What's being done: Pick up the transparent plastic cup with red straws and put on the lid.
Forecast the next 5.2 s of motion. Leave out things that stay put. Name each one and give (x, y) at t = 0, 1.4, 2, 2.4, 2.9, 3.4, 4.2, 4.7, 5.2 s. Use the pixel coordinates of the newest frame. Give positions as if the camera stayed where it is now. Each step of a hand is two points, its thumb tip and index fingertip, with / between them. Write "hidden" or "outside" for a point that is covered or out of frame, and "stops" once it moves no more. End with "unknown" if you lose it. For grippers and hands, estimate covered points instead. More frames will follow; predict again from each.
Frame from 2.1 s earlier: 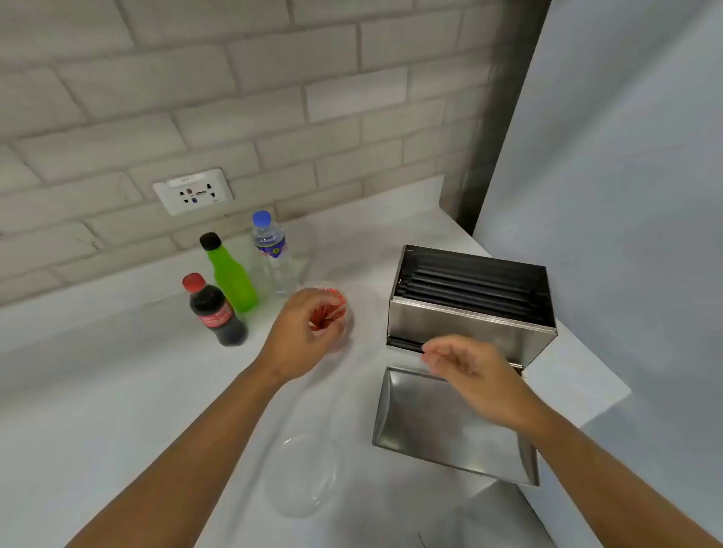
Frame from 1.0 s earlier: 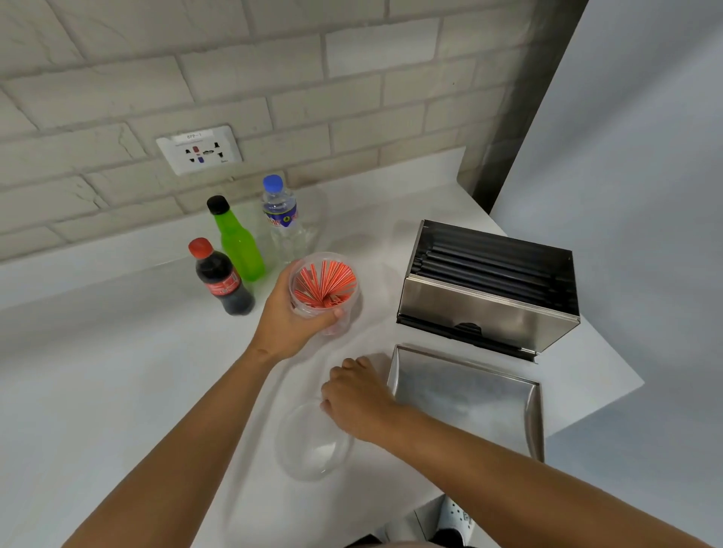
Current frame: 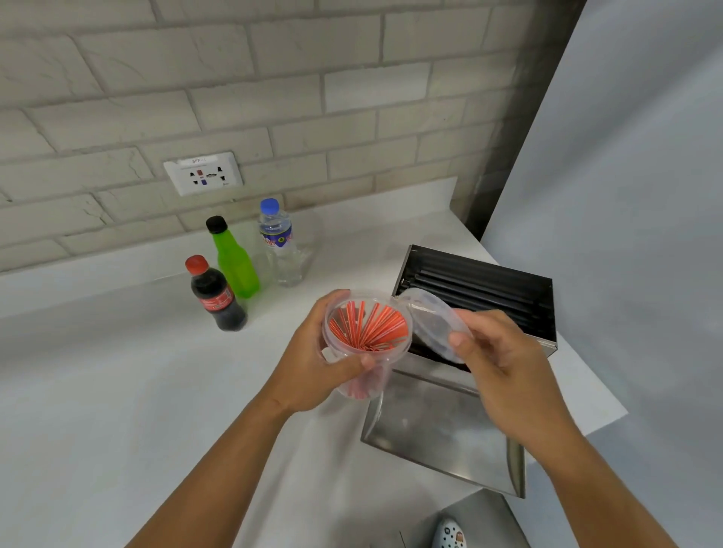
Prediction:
clear plastic cup with red straws: (366, 343) (432, 386) (432, 373) (426, 371) (452, 344) (439, 339) (450, 354) (443, 343) (438, 341)
round clear plastic lid: (435, 324) (453, 338) (452, 326) (443, 328) (471, 303) (451, 291) (460, 308) (458, 296) (482, 308)
left hand: (373, 356)/(353, 293) (432, 332)/(423, 304) (415, 322)/(414, 291) (412, 312)/(421, 294) (421, 276)/(437, 264) (389, 285)/(405, 264) (431, 314)/(409, 280) (409, 297)/(407, 267) (387, 278)/(404, 272)
right hand: (455, 335)/(442, 316) (455, 372)/(449, 332) (460, 352)/(449, 317) (455, 363)/(442, 326) (520, 260)/(459, 266) (472, 301)/(471, 259) (494, 295)/(473, 266) (482, 294)/(470, 269) (453, 338)/(455, 274)

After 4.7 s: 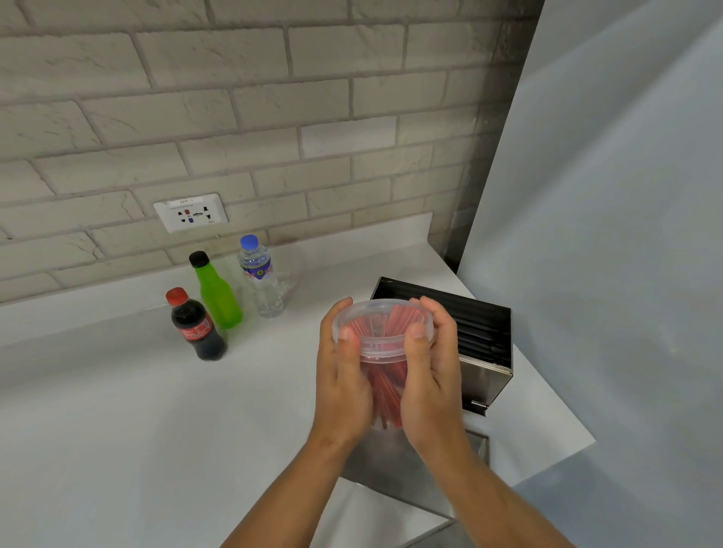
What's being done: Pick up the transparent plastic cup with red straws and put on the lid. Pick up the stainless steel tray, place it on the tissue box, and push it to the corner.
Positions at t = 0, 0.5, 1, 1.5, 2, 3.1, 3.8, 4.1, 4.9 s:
clear plastic cup with red straws: (384, 368) (383, 366) (373, 370) (366, 362) (370, 356) (368, 373) (292, 371) (282, 378) (285, 365)
round clear plastic lid: (383, 324) (405, 336) (403, 364) (390, 346) (400, 333) (395, 363) (295, 358) (281, 363) (278, 362)
left hand: (351, 325)/(359, 298) (336, 308)/(361, 303) (359, 326)/(392, 335) (349, 314)/(369, 322) (351, 323)/(366, 329) (343, 334)/(376, 352) (251, 347)/(273, 349) (249, 356)/(264, 364) (348, 415)/(354, 406)
right hand: (413, 323)/(410, 299) (390, 363)/(397, 304) (373, 413)/(366, 319) (368, 372)/(355, 323) (381, 335)/(377, 299) (392, 326)/(371, 305) (318, 332)/(311, 347) (307, 348)/(307, 365) (448, 401)/(446, 392)

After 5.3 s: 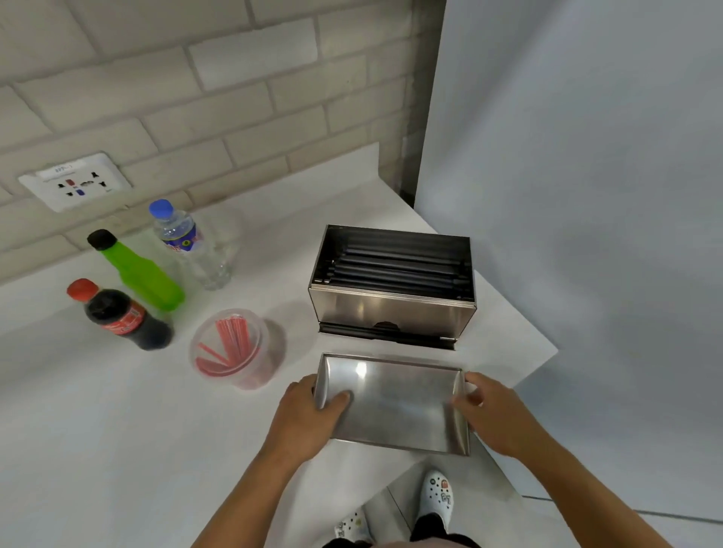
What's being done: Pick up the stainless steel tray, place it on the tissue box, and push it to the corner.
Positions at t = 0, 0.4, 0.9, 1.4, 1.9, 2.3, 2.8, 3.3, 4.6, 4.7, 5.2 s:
stainless steel tray lid: (393, 403) (388, 380) (387, 295) (400, 254) (393, 252) (395, 251) (397, 260) (396, 261) (390, 264) (391, 264) (384, 262)
left hand: (347, 390)/(334, 390) (278, 341)/(306, 333) (318, 297)/(290, 274) (338, 233)/(328, 257) (336, 232)/(326, 261) (344, 235)/(329, 266) (350, 245)/(340, 260) (352, 258)/(347, 239) (422, 303)/(420, 270) (423, 301)/(421, 266) (359, 257)/(354, 235)
right hand: (455, 397)/(459, 389) (450, 405)/(447, 366) (514, 287)/(455, 324) (472, 246)/(480, 240) (460, 227)/(455, 255) (461, 230)/(461, 256) (464, 257)/(455, 262) (458, 279)/(454, 245) (454, 308)/(449, 268) (452, 310)/(448, 270) (418, 263)/(420, 238)

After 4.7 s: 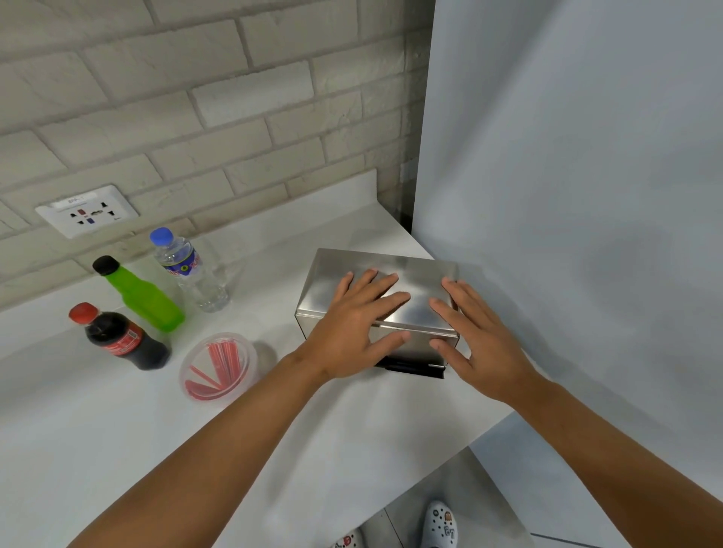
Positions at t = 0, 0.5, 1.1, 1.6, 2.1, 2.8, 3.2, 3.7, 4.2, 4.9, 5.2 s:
stainless steel tray lid: (382, 289) (374, 288) (371, 288) (375, 301) (385, 304) (399, 314) (399, 292) (385, 261) (378, 258) (382, 253) (376, 245)
stainless steel dispenser box: (380, 324) (376, 324) (374, 324) (381, 338) (387, 339) (401, 350) (401, 328) (390, 296) (387, 292) (389, 288) (383, 281)
left hand: (405, 329)/(405, 294) (344, 285)/(342, 262) (345, 285)/(343, 263) (347, 307)/(338, 283) (340, 315)/(301, 287) (374, 362)/(348, 317) (380, 335)/(351, 293) (368, 301)/(340, 268) (356, 276)/(337, 245) (354, 300)/(336, 267) (343, 288)/(330, 259)
right hand: (434, 339)/(431, 299) (399, 292)/(405, 266) (393, 300)/(405, 277) (407, 298)/(404, 275) (424, 303)/(439, 278) (430, 342)/(421, 302) (428, 318)/(421, 280) (413, 286)/(406, 249) (382, 248)/(378, 227) (413, 272)/(409, 236) (410, 260)/(406, 231)

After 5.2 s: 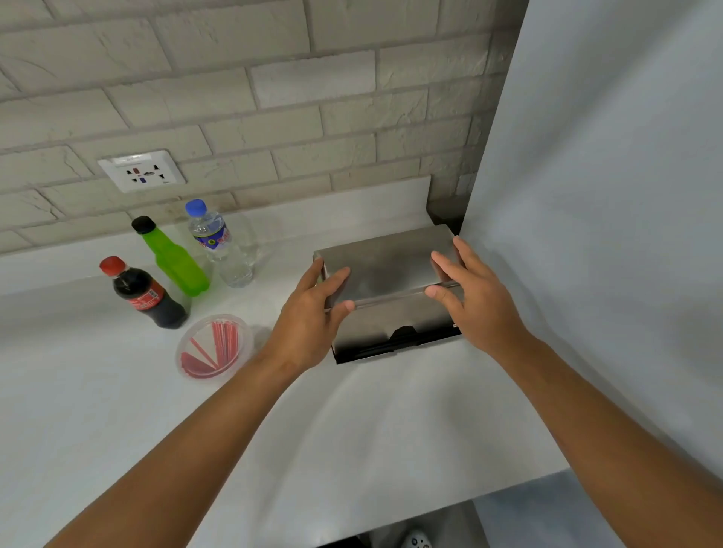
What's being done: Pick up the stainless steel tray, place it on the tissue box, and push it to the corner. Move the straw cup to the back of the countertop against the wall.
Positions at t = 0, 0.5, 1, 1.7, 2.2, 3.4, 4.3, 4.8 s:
clear plastic cup with red straws: (217, 349) (217, 349) (217, 349) (217, 349) (217, 349) (217, 349) (263, 302) (287, 255)
round clear plastic lid: (212, 346) (212, 346) (212, 346) (212, 346) (212, 346) (212, 346) (261, 292) (286, 238)
stainless steel tray lid: (389, 267) (391, 273) (391, 272) (384, 216) (382, 196) stops
stainless steel dispenser box: (393, 305) (395, 312) (395, 311) (389, 252) (386, 231) stops
left hand: (350, 301)/(346, 267) (354, 310)/(345, 270) (350, 311)/(336, 265) (352, 246)/(339, 214) (352, 222)/(339, 192) (188, 359)/(189, 321) (246, 317)/(247, 274) (276, 254)/(266, 224)
right hand: (432, 288)/(435, 254) (433, 293)/(441, 255) (432, 295)/(445, 252) (422, 236)/(433, 203) (416, 214)/(426, 183) (276, 386)/(280, 346) (253, 317)/(274, 290) (282, 259)/(291, 238)

